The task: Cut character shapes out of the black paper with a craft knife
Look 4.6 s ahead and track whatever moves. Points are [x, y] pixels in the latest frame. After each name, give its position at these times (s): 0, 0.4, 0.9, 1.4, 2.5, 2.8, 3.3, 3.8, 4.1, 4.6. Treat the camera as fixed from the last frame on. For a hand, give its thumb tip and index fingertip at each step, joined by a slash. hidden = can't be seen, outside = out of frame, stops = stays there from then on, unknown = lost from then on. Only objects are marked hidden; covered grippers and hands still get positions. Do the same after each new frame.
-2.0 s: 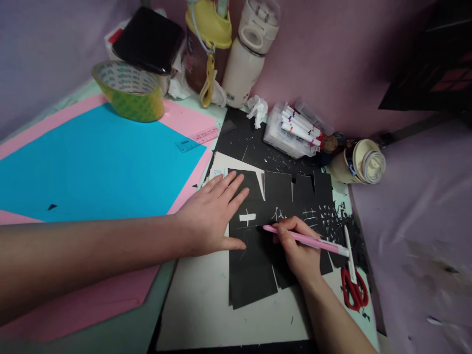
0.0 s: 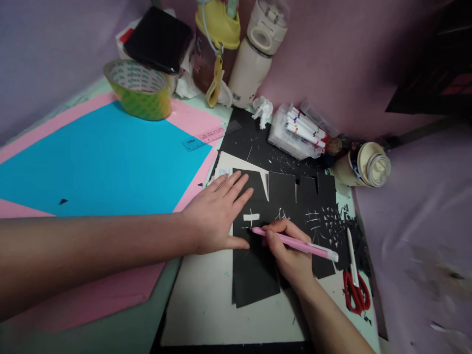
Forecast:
pink craft knife: [295, 244] [286, 245] [285, 244] [292, 243] [285, 244] [285, 244] [285, 243] [289, 242] [292, 245] [296, 245]
right hand: [266, 229]/[264, 237] [259, 234]/[256, 236] [256, 233]/[254, 236] [263, 230]/[263, 239] [257, 234]/[254, 235] [257, 233]/[254, 235] [257, 234]/[254, 236] [260, 231]/[258, 236] [263, 231]/[262, 237] [267, 232]/[266, 238]

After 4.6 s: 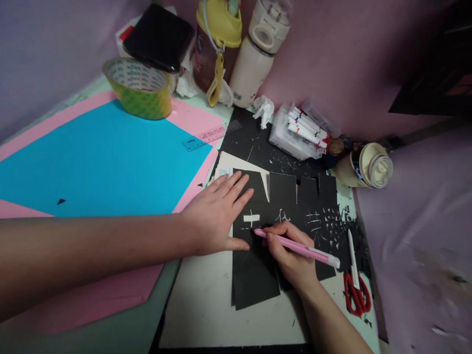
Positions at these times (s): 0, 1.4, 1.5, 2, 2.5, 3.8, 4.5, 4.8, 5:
pink craft knife: [296, 247] [308, 246] [308, 246] [308, 243] [285, 250] [282, 262] [281, 261] [278, 266] [272, 276]
right hand: [267, 233]/[266, 239] [278, 230]/[282, 241] [277, 231]/[281, 241] [280, 228]/[281, 239] [257, 239]/[254, 239] [257, 237]/[257, 242] [255, 237]/[254, 242] [251, 240]/[252, 244] [248, 247]/[247, 250]

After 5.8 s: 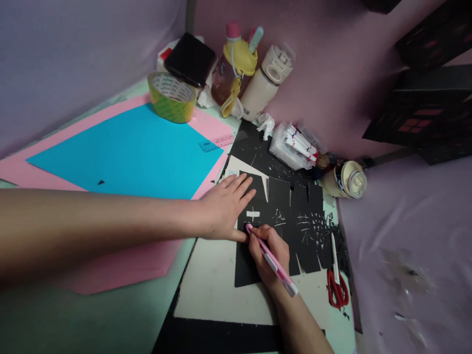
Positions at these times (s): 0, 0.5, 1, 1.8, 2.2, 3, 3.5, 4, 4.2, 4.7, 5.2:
pink craft knife: [272, 260] [272, 258] [271, 258] [306, 242] [284, 240] [282, 238] [284, 237] [288, 237] [288, 237] [291, 237] [294, 236]
right hand: [252, 237]/[251, 242] [251, 236]/[251, 240] [252, 236]/[250, 240] [277, 229]/[279, 231] [263, 232]/[260, 231] [261, 229]/[259, 229] [263, 228]/[261, 230] [265, 229]/[263, 231] [265, 228]/[263, 230] [269, 229]/[267, 231] [273, 228]/[271, 231]

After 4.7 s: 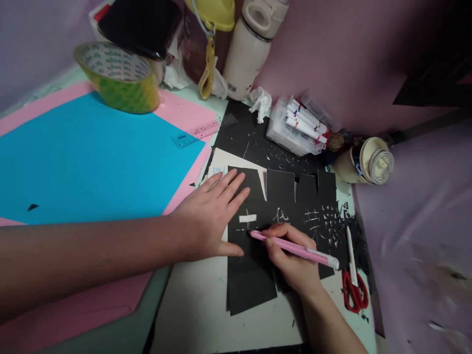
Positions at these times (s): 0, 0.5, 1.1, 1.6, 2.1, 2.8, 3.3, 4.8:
pink craft knife: [294, 249] [298, 246] [304, 242] [306, 243] [298, 249] [283, 251] stops
right hand: [267, 237]/[265, 241] [272, 236]/[270, 240] [277, 234]/[278, 238] [279, 233]/[282, 240] [271, 238]/[270, 241] [257, 243]/[254, 243] stops

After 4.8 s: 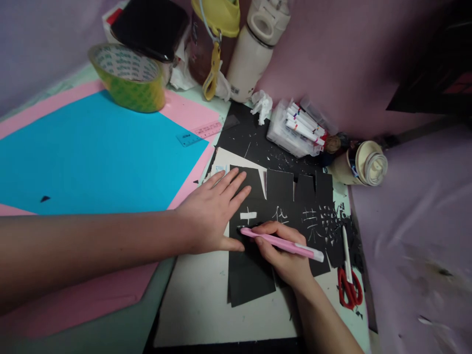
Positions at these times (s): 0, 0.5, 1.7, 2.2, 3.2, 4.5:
pink craft knife: [282, 244] [286, 246] [287, 246] [287, 244] [291, 243] [292, 243]
right hand: [257, 236]/[253, 237] [261, 236]/[258, 238] [262, 236]/[259, 237] [263, 235]/[259, 237] [265, 235]/[263, 237] [267, 235]/[264, 236]

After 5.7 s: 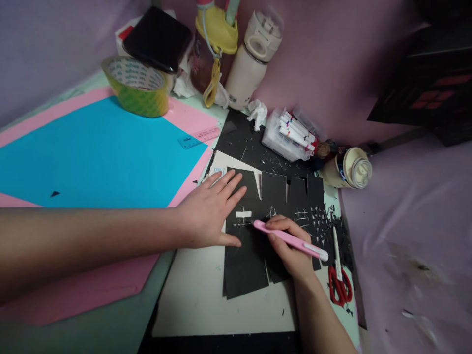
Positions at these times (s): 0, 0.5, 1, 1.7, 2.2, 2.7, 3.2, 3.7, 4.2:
pink craft knife: [291, 240] [264, 241] [266, 239] [261, 237] [260, 236] [344, 221] [251, 238] [279, 228] [357, 232]
right hand: [270, 231]/[268, 231] [250, 229]/[248, 224] [248, 228]/[251, 221] [243, 227]/[245, 219] [244, 224]/[246, 217] [332, 210]/[345, 205] [240, 226]/[237, 225] [266, 214]/[273, 210] [345, 209]/[339, 205]

